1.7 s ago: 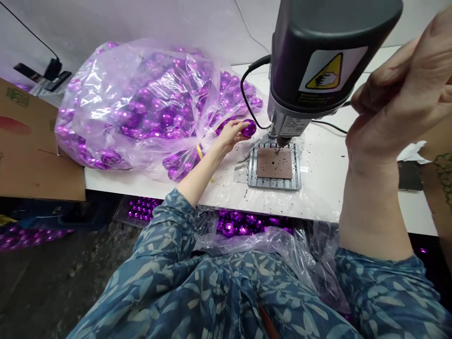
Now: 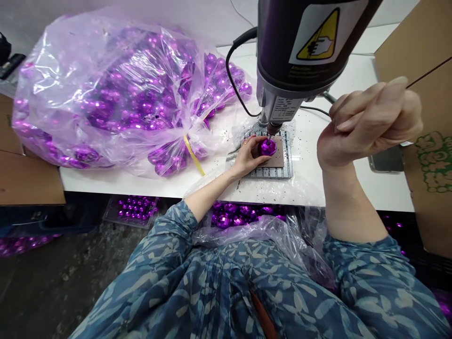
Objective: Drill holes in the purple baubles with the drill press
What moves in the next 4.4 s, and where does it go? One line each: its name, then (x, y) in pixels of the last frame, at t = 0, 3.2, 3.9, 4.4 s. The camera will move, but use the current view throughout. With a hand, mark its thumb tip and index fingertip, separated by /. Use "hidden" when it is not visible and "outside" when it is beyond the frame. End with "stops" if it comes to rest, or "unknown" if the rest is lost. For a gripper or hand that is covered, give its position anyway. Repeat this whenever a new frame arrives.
shiny purple bauble: hidden (229, 130) (262, 142) (267, 147)
drill press feed lever: (330, 98) hidden (343, 71) hidden
left hand: (271, 158)/(267, 140) (227, 117)/(235, 121) (265, 146)/(259, 135) (271, 155)/(266, 139)

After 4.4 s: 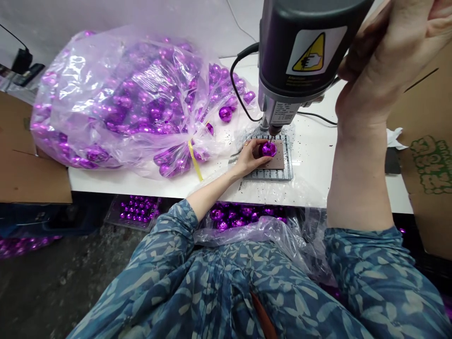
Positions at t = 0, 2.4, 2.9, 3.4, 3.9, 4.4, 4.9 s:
shiny purple bauble: (225, 113) (225, 113) (231, 117) (238, 122) (252, 142) (262, 144) (266, 144)
left hand: (272, 158)/(267, 143) (241, 235)/(238, 219) (231, 118)/(235, 112) (238, 114)/(236, 117) (248, 133)/(250, 131) (264, 144)/(259, 134) (267, 148)/(264, 137)

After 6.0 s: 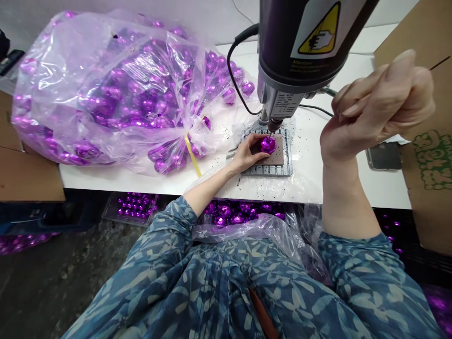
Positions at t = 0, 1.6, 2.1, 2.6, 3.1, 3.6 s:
shiny purple bauble: (229, 95) (229, 95) (230, 102) (232, 108) (251, 141) (265, 144)
drill press feed lever: (330, 92) hidden (345, 68) (344, 71) (339, 76) (340, 77)
left hand: (270, 156)/(267, 138) (239, 199)/(241, 197) (235, 98)/(236, 89) (238, 95)/(233, 103) (256, 144)/(250, 134) (270, 152)/(264, 136)

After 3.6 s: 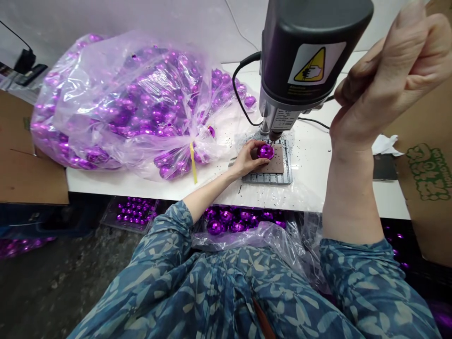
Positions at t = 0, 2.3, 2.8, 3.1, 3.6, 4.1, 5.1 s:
shiny purple bauble: (266, 153) (240, 218) hidden hidden hidden hidden hidden
shiny purple bauble: (249, 101) (249, 101) (249, 101) (249, 101) (246, 107) (235, 146) (269, 154)
left hand: (270, 161)/(265, 145) (246, 231)/(246, 215) (236, 156)/(243, 156) (243, 118)/(249, 113) (250, 107)/(250, 104) (240, 144)/(237, 141) (272, 163)/(268, 147)

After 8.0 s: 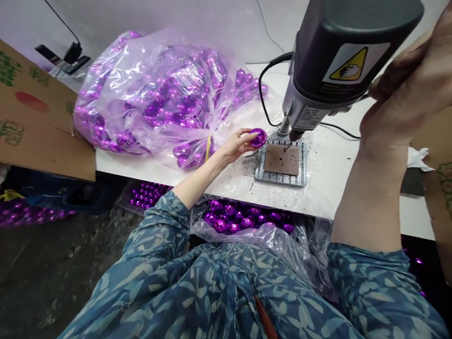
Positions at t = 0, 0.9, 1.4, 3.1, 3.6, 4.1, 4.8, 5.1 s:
shiny purple bauble: (258, 138) (284, 155) (284, 155) (247, 205) hidden hidden hidden hidden
left hand: (257, 133)/(254, 132) (286, 165)/(284, 148) (286, 164)/(285, 148) (253, 218)/(254, 203) (245, 142)/(250, 141) (231, 122)/(233, 115) (262, 133)/(267, 142) (277, 152)/(270, 145)
right hand: outside/(416, 53) outside/(408, 41) unknown

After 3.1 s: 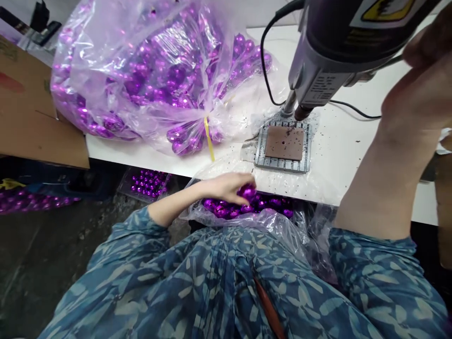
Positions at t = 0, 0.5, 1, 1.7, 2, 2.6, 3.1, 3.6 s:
shiny purple bauble: hidden hidden hidden (266, 130) (274, 135) (285, 138) stops
drill press feed lever: hidden hidden hidden (398, 59) (398, 61) (396, 64) (385, 74) (373, 85)
left hand: (252, 205)/(254, 191) (245, 125)/(250, 124) (230, 103)/(232, 94) (264, 113)/(270, 125) (281, 135)/(273, 129) (287, 148)/(284, 130) (291, 150)/(287, 133) (290, 151)/(286, 133)

